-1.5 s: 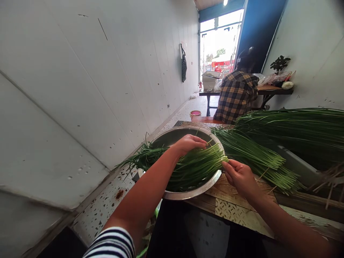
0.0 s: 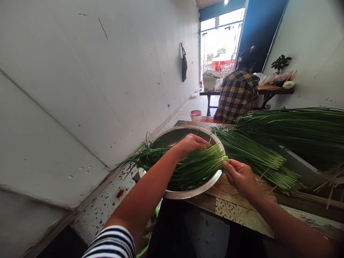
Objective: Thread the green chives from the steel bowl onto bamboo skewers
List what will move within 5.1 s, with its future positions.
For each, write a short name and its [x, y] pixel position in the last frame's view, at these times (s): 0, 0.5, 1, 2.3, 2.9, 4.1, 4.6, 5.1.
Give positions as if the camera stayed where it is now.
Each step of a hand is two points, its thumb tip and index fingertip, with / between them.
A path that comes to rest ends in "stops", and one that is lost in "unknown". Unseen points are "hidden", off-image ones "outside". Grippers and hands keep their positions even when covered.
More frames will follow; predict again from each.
bamboo skewer of green chives: [207, 161] [207, 161] [208, 161] [207, 162] [207, 162] [203, 176] [207, 161] [207, 161]
left hand: [208, 147]/[210, 146] [209, 145]/[210, 146] [211, 149]/[212, 147] [211, 144]/[210, 146] [210, 145]/[210, 146] [196, 150]/[198, 150] [201, 141]/[202, 141] [208, 144]/[208, 143]
right hand: [222, 161]/[225, 171] [222, 162]/[226, 171] [221, 163]/[224, 174] [222, 162]/[226, 174] [222, 163]/[225, 173] [218, 189]/[210, 186] [221, 164]/[226, 175] [223, 163]/[226, 173]

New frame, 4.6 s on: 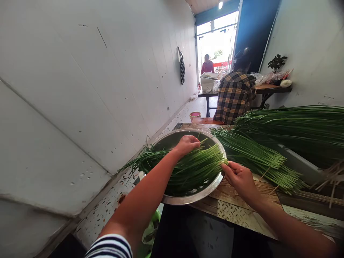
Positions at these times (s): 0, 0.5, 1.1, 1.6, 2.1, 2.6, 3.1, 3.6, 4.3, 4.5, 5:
bamboo skewer of green chives: [207, 163] [207, 163] [208, 163] [207, 164] [202, 178] [200, 180] [207, 163] [207, 163] [207, 162] [208, 162] [203, 158]
left hand: [201, 143]/[201, 143] [207, 146]/[207, 145] [208, 147]/[208, 145] [202, 142]/[203, 141] [196, 150]/[197, 149] [197, 153]/[198, 154] [204, 145]/[204, 144] [208, 146]/[208, 145] [210, 147]/[209, 145] [209, 149]/[210, 148] [207, 144]/[205, 149]
right hand: [221, 165]/[226, 177] [222, 164]/[226, 175] [222, 164]/[225, 175] [221, 168]/[228, 179] [218, 190]/[213, 188] [217, 191]/[213, 190] [222, 164]/[226, 176] [221, 164]/[224, 175] [222, 164]/[224, 175] [222, 164]/[226, 176] [222, 165]/[217, 166]

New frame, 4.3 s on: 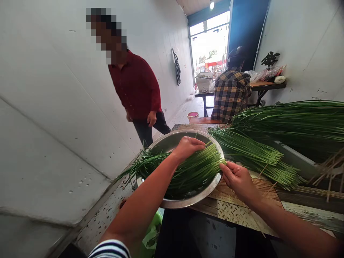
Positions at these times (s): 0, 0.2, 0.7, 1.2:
right hand: [220, 164]/[222, 174] [220, 164]/[225, 176] [220, 165]/[215, 167] [221, 161]/[215, 164]

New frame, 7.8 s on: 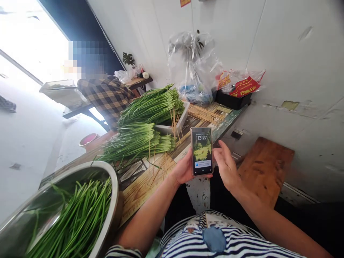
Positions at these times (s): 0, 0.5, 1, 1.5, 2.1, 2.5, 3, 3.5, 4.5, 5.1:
smartphone: [202, 151] [197, 147] [196, 143] stops
left hand: [191, 147]/[209, 150] [183, 143]/[204, 145] [184, 141]/[205, 143] stops

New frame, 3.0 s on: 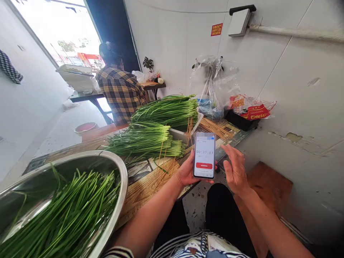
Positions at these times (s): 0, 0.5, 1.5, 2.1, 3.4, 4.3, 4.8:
left hand: [193, 149]/[213, 155] [194, 149]/[214, 154] [193, 149]/[214, 155] [192, 150]/[213, 155] [191, 150]/[211, 156] [192, 153]/[205, 154] [192, 153]/[204, 152]
right hand: [225, 162]/[227, 145] [225, 167]/[226, 151] [226, 169]/[225, 155] [225, 169]/[224, 155] [204, 178]/[213, 159] [192, 176]/[210, 156] [193, 173]/[210, 156]

